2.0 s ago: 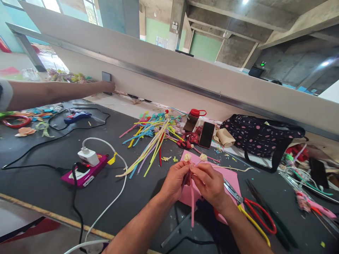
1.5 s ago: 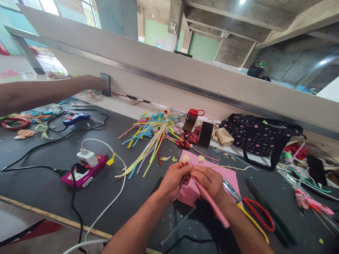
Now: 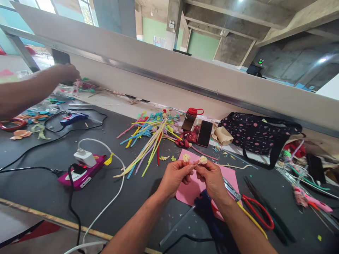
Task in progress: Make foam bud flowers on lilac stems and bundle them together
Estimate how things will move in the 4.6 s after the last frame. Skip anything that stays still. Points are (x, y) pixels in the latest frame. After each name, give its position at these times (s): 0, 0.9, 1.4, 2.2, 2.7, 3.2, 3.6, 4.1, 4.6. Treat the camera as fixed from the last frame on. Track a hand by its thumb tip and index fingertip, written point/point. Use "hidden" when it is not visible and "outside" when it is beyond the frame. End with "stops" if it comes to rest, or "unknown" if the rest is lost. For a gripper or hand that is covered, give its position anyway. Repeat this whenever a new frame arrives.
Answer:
bunch of two cream foam bud flowers on pink and lilac pipe-cleaner stems: (194, 163) (193, 164) (202, 175) (188, 166) (192, 166) (195, 165) (197, 163) (197, 165) (196, 162)
left hand: (193, 165)/(192, 172) (193, 165)/(191, 171) (198, 180)/(193, 185) (189, 163)/(189, 166) (190, 162)/(189, 169) (197, 171)/(195, 174) (196, 169)/(197, 174) (195, 167)/(195, 175) (197, 167)/(195, 176)
right hand: (196, 166)/(195, 165) (193, 174)/(191, 172) (204, 170)/(203, 173) (188, 179)/(183, 171) (193, 169)/(193, 167) (197, 167)/(197, 170) (196, 167)/(197, 169) (198, 165)/(198, 166) (197, 166)/(195, 167)

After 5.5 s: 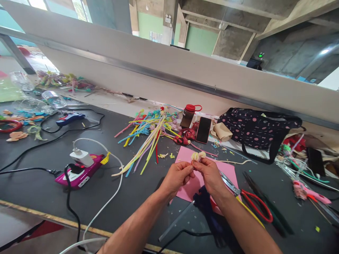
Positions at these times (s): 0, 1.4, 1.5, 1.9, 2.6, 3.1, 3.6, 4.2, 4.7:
bunch of two cream foam bud flowers on pink and lilac pipe-cleaner stems: (197, 159) (185, 164) (185, 163) (186, 164) (185, 172) (191, 161) (185, 161) (188, 164) (192, 172)
left hand: (195, 166)/(194, 174) (187, 161)/(188, 159) (189, 165)/(189, 163) (191, 169)/(190, 170) (187, 160)/(189, 159) (176, 151)/(185, 152) (188, 161)/(187, 160) (192, 169)/(191, 171) (193, 170)/(191, 175)
right hand: (193, 163)/(193, 163) (193, 172)/(193, 175) (193, 173)/(194, 176) (193, 175)/(193, 176) (196, 175)/(196, 181) (198, 165)/(199, 171) (191, 166)/(190, 171) (196, 171)/(196, 178) (196, 171)/(194, 174)

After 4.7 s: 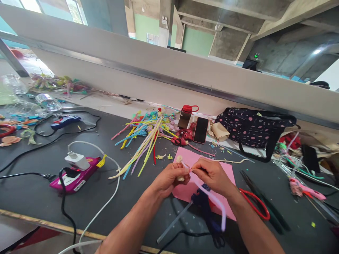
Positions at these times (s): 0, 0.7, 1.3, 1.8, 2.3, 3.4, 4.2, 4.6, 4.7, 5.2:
bunch of two cream foam bud flowers on pink and lilac pipe-cleaner stems: (189, 173) (175, 161) (187, 173) (188, 172) (183, 164) (181, 163) (181, 167) (178, 162) (177, 161) (176, 160)
left hand: (190, 171)/(188, 176) (178, 158)/(177, 159) (191, 176)/(188, 175) (190, 174)/(189, 173) (184, 162)/(184, 164) (182, 160)/(179, 159) (182, 164)/(179, 161) (180, 160)/(178, 159) stops
right hand: (193, 171)/(192, 174) (184, 175)/(180, 174) (193, 162)/(190, 165) (195, 162)/(191, 164) (185, 171)/(183, 158) (186, 169)/(186, 172) (188, 173)/(189, 181) (187, 172)/(187, 163) (186, 175)/(187, 162) (188, 171)/(183, 165)

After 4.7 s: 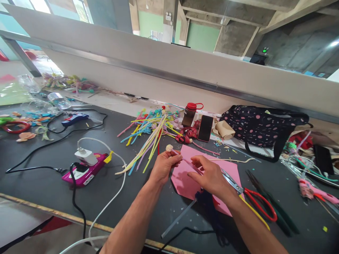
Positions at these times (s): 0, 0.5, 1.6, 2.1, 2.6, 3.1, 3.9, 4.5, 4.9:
bunch of two cream foam bud flowers on pink and lilac pipe-cleaner stems: (181, 159) (180, 158) (185, 164) (183, 161) (186, 154) (185, 158) (183, 159) (192, 165) (193, 164)
left hand: (183, 156)/(181, 155) (182, 156)/(180, 155) (185, 161)/(184, 159) (184, 158)/(181, 158) (181, 155)/(183, 148) (186, 157)/(187, 157) (187, 158)/(186, 160) (195, 171)/(192, 174) (196, 170)/(192, 174)
right hand: (190, 173)/(191, 160) (192, 169)/(187, 163) (190, 169)/(190, 172) (189, 174)/(189, 169) (191, 165)/(192, 168) (187, 168)/(186, 171) (192, 170)/(190, 170) (198, 162)/(200, 167) (197, 169)/(195, 170)

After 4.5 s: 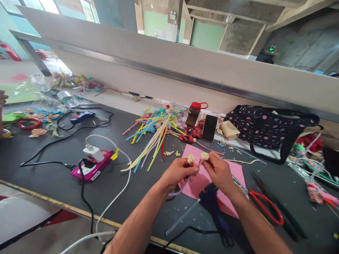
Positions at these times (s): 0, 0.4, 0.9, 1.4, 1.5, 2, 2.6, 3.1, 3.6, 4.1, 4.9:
left hand: (200, 171)/(197, 173) (201, 169)/(197, 173) (201, 169)/(197, 172) (202, 167)/(199, 167) (202, 166)/(200, 168) (202, 166)/(198, 165) (199, 164)/(197, 168) (200, 165)/(197, 166) (199, 165)/(195, 168) (199, 165)/(195, 170) (203, 173)/(203, 162)
right hand: (203, 162)/(205, 166) (202, 168)/(200, 169) (201, 164)/(199, 165) (201, 161)/(200, 162) (201, 161)/(200, 161) (200, 161)/(199, 161) (201, 160)/(199, 161) (199, 162)/(196, 162) (202, 164)/(199, 162) (202, 163)/(200, 163) (202, 166)/(201, 168)

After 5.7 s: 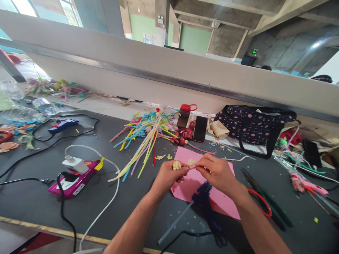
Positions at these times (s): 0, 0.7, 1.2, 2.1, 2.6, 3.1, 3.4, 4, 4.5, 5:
bunch of two cream foam bud flowers on pink and lilac pipe-cleaner stems: (185, 166) (188, 169) (185, 169) (180, 164) (189, 175) (180, 161) (179, 161) (177, 163) (187, 162) (188, 178)
left hand: (189, 169)/(187, 170) (191, 173)/(191, 175) (185, 169)/(185, 173) (183, 164)/(184, 165) (190, 176)/(193, 179) (184, 162)/(182, 164) (184, 162)/(183, 163) (181, 160)/(178, 158) (167, 153)/(180, 152) (189, 177)/(186, 168)
right hand: (198, 167)/(194, 169) (197, 166)/(198, 169) (193, 171)/(190, 172) (188, 171)/(186, 172) (197, 169)/(195, 173) (188, 166)/(187, 169) (188, 167)/(184, 167) (183, 164)/(180, 164) (189, 163)/(189, 165) (193, 177)/(193, 179)

